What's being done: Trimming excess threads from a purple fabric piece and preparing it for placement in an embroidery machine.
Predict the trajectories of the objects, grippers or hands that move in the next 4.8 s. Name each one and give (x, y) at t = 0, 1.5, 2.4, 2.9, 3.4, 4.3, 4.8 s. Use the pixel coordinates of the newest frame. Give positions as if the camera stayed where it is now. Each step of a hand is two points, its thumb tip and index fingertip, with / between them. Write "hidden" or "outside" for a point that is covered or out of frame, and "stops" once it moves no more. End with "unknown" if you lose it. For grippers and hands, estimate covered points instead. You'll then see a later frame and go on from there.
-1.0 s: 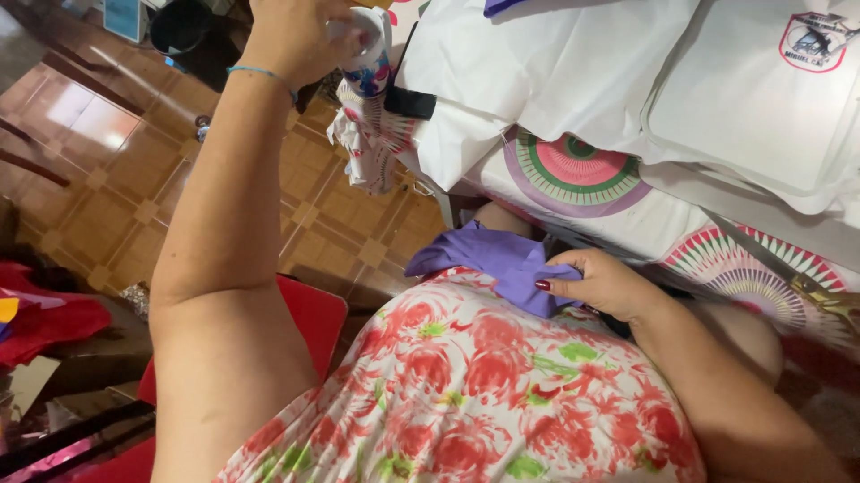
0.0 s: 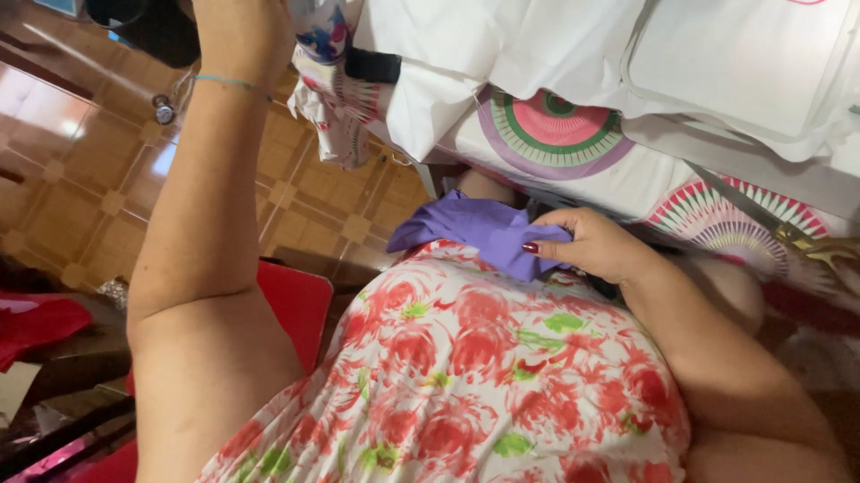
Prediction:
purple fabric piece: (477, 233) (513, 227) (554, 97) (571, 60) (588, 23) (586, 239) (604, 228)
left hand: (356, 57)/(352, 13) (507, 223)/(509, 213) unknown
right hand: (524, 249)/(522, 236) (596, 229)/(605, 226) outside unknown

